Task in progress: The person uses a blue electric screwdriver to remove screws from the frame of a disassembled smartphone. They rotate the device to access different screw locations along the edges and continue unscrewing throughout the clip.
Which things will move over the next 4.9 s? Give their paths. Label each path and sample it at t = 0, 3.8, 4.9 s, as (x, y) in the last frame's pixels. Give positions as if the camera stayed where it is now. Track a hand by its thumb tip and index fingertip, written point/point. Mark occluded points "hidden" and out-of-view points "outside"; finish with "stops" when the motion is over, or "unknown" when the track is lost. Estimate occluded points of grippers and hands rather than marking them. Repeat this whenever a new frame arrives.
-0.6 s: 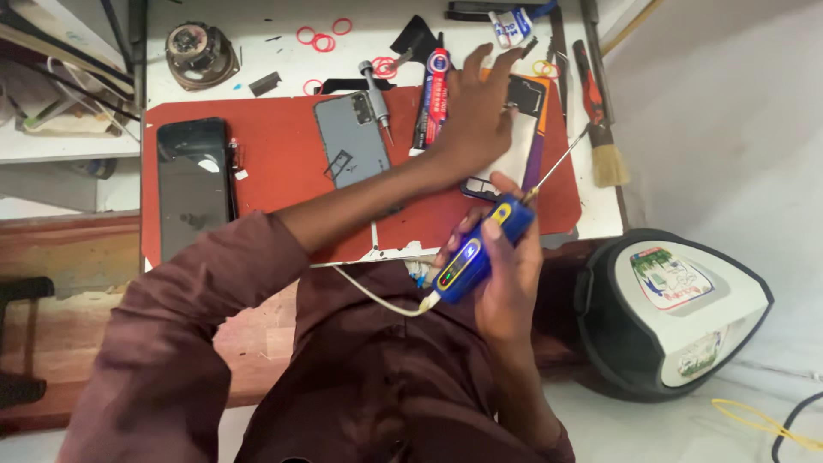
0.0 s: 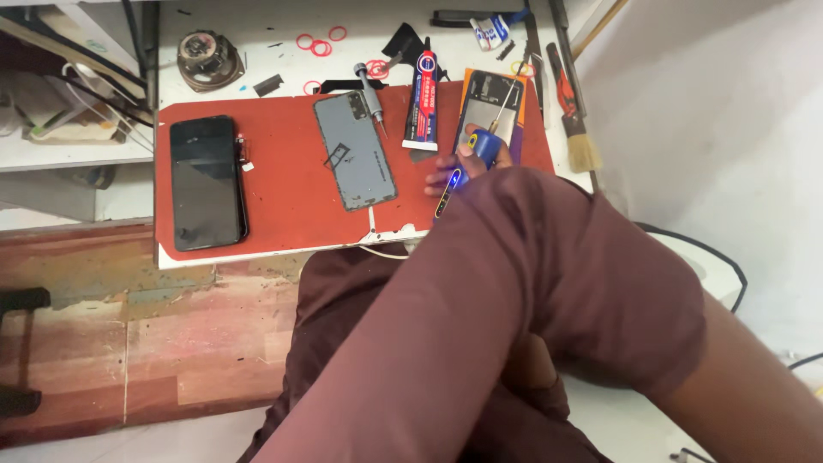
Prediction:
blue electric screwdriver: (473, 161) (480, 183) (495, 192)
left hand: (779, 188)/outside outside (489, 101)/(482, 54)
right hand: (465, 145)/(472, 128) (478, 147)/(481, 126) (513, 159)/(509, 134)

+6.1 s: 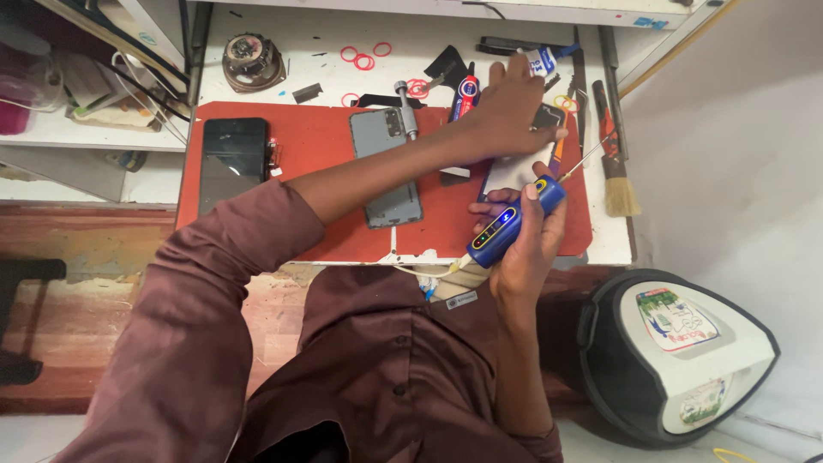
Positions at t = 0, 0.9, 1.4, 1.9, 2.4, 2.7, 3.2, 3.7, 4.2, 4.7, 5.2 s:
blue electric screwdriver: (516, 223) (413, 310) (367, 340) (371, 343) (373, 344) (375, 345) (373, 344) (375, 342) (386, 342) stops
blue smartphone frame with silver plate: (525, 154) (369, 136) (370, 173) (378, 182) (381, 185) (375, 181) (380, 186) (380, 189) (376, 193) (380, 195) (380, 200)
left hand: (556, 135)/(531, 96) (335, 75)/(349, 27) (301, 99)/(397, 97) (314, 110)/(401, 111) (322, 111)/(404, 117) (329, 115)/(395, 122) (335, 121)/(397, 126) (326, 128)/(395, 128) (322, 125)/(400, 127) (327, 128)/(403, 137) (321, 132)/(406, 159)
right hand: (533, 188)/(536, 166) (399, 314)/(403, 261) (350, 335)/(339, 281) (351, 331)/(341, 295) (355, 335)/(348, 308) (358, 339)/(349, 314) (357, 337)/(346, 314) (358, 334)/(349, 310) (368, 337)/(359, 319) stops

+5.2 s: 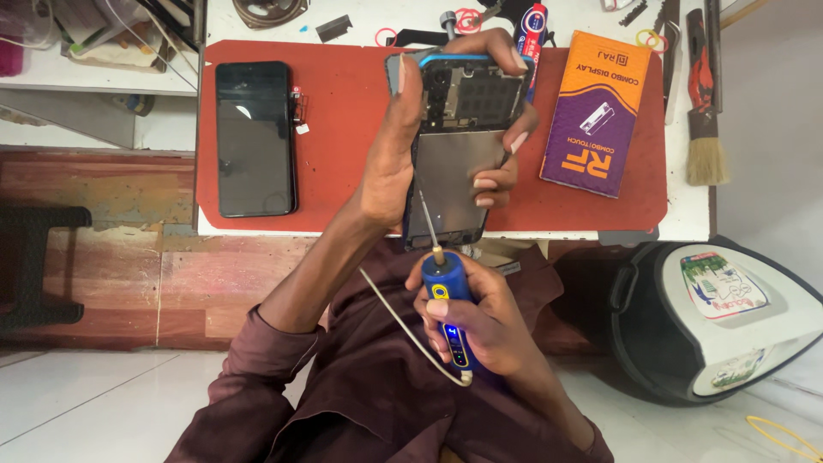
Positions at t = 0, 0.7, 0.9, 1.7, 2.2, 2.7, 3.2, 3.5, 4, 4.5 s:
blue electric screwdriver: (450, 309) (453, 307) (453, 306) (486, 314) (501, 303) (514, 294) (482, 297) (474, 298) (472, 302) (476, 307)
blue smartphone frame with silver plate: (460, 152) (463, 164) (464, 166) (554, 100) (598, 101) stops
left hand: (389, 58)/(495, 96) (396, 79)/(503, 102) (397, 86)/(504, 110) (585, 10)/outside (628, 61)/(630, 12) (578, 157)/(605, 190) (533, 200)/(558, 205) (527, 196)/(533, 202) (527, 197)/(531, 204) (503, 35)/(531, 59)
right hand: (431, 305)/(415, 287) (432, 303)/(418, 284) (433, 301)/(419, 282) (496, 306)/(462, 249) (549, 268)/(491, 253) (566, 231)/(520, 238) (534, 244)/(504, 207) (501, 251)/(481, 237) (472, 275)/(467, 255) (508, 245)/(474, 268)

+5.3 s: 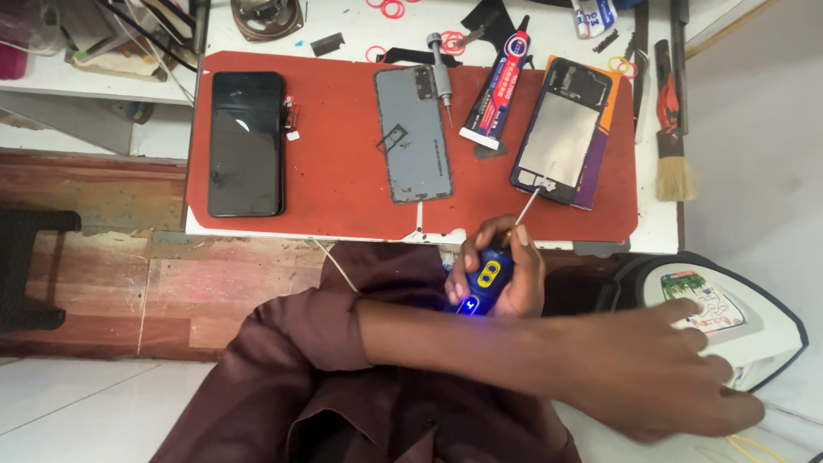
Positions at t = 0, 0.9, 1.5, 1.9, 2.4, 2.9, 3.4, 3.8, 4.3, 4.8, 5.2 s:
blue electric screwdriver: (485, 280) (510, 276) (514, 276) (510, 274) (474, 304) (460, 293) (415, 322) (418, 321) (418, 312) (423, 309) (430, 307)
blue smartphone frame with silver plate: (562, 130) (565, 126) (577, 120) (576, 126) (454, 98) (439, 113) (445, 120) (442, 105) (443, 103) (458, 121) (471, 128)
left hand: (699, 414)/(744, 404) (599, 94)/(588, 56) (598, 142)/(612, 28) (593, 136)/(583, 61) (451, 64)/(495, 55) (356, 49)/(469, 63) (370, 52)/(481, 71) (370, 30)/(469, 56) (370, 32)/(473, 66) (386, 44)/(499, 103) (395, 56)/(513, 101)
right hand: (522, 230)/(487, 243) (534, 217)/(537, 177) (532, 218)/(535, 180) (504, 246)/(530, 198) (526, 289)/(539, 220) (491, 268)/(490, 194) (400, 309)/(396, 242) (399, 312)/(391, 254) (402, 302)/(388, 259) (408, 299)/(390, 261) (415, 299)/(395, 269)

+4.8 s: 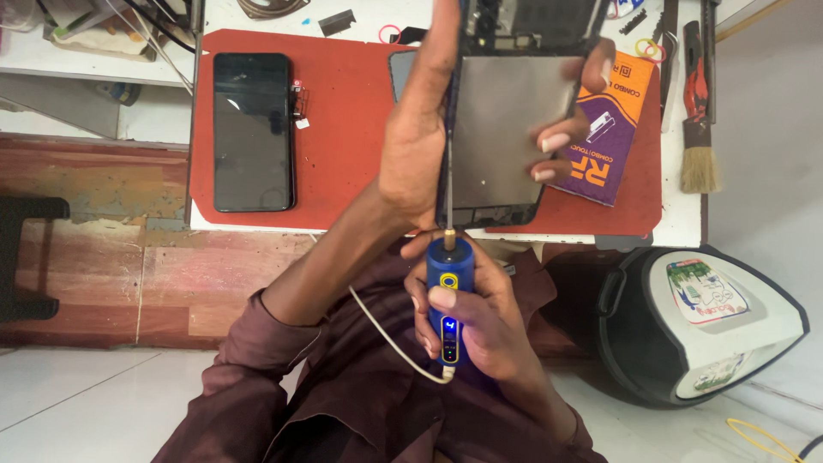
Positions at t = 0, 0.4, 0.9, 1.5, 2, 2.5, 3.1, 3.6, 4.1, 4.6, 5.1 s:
blue electric screwdriver: (450, 302) (460, 301) (464, 301) (467, 300) (471, 303) (495, 292) (489, 262) (488, 257) (454, 278) (438, 298) (441, 291)
blue smartphone frame with silver plate: (512, 103) (525, 112) (526, 119) (532, 121) (528, 132) (499, 140) (323, 236) (430, 130) (355, 91) (345, 96) (358, 106)
left hand: (432, 10)/(557, 84) (442, 25)/(572, 82) (465, 32)/(571, 90) (462, 54)/(586, 89) (464, 54)/(582, 76) (477, 54)/(566, 62) (413, 196)/(482, 200) (451, 189)/(430, 121) (308, 62)/(402, 60) (303, 59)/(372, 9) (323, 74)/(399, 54)
right hand: (436, 293)/(412, 251) (446, 293)/(420, 259) (448, 293)/(429, 263) (447, 288)/(437, 260) (450, 293)/(440, 264) (475, 286)/(462, 237) (443, 277)/(477, 207) (475, 224)/(483, 214) (448, 261)/(444, 209) (415, 294)/(405, 243) (422, 285)/(413, 243)

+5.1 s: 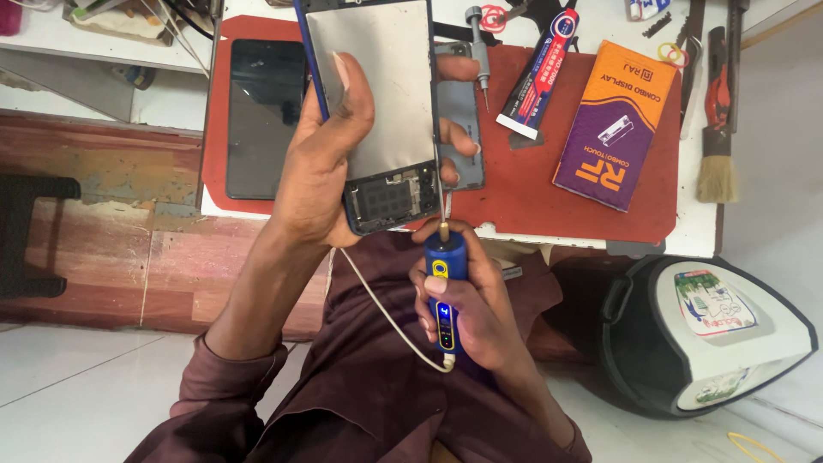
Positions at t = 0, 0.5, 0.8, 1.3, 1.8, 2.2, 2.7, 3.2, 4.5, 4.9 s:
blue electric screwdriver: (446, 291) (447, 286) (451, 282) (461, 282) (466, 278) (469, 278) (470, 281) (478, 274) stops
blue smartphone frame with silver plate: (375, 100) (369, 110) (362, 111) (366, 118) (373, 123) (373, 125) (369, 126) (399, 141) (403, 145) (408, 140)
left hand: (343, 67)/(419, 50) (434, 159)/(410, 31) (432, 155)/(403, 29) (437, 159)/(406, 43) (446, 161)/(406, 44) (443, 162)/(410, 59) (430, 170)/(406, 58) (446, 195)/(449, 100) (460, 188)/(455, 101) (470, 180)/(469, 109)
right hand: (428, 283)/(420, 241) (427, 277)/(417, 238) (429, 271)/(423, 234) (435, 273)/(432, 236) (442, 268)/(441, 232) (444, 271)/(440, 238) (443, 275)/(439, 240) (452, 266)/(458, 220) (448, 271)/(452, 235) (450, 266)/(456, 227)

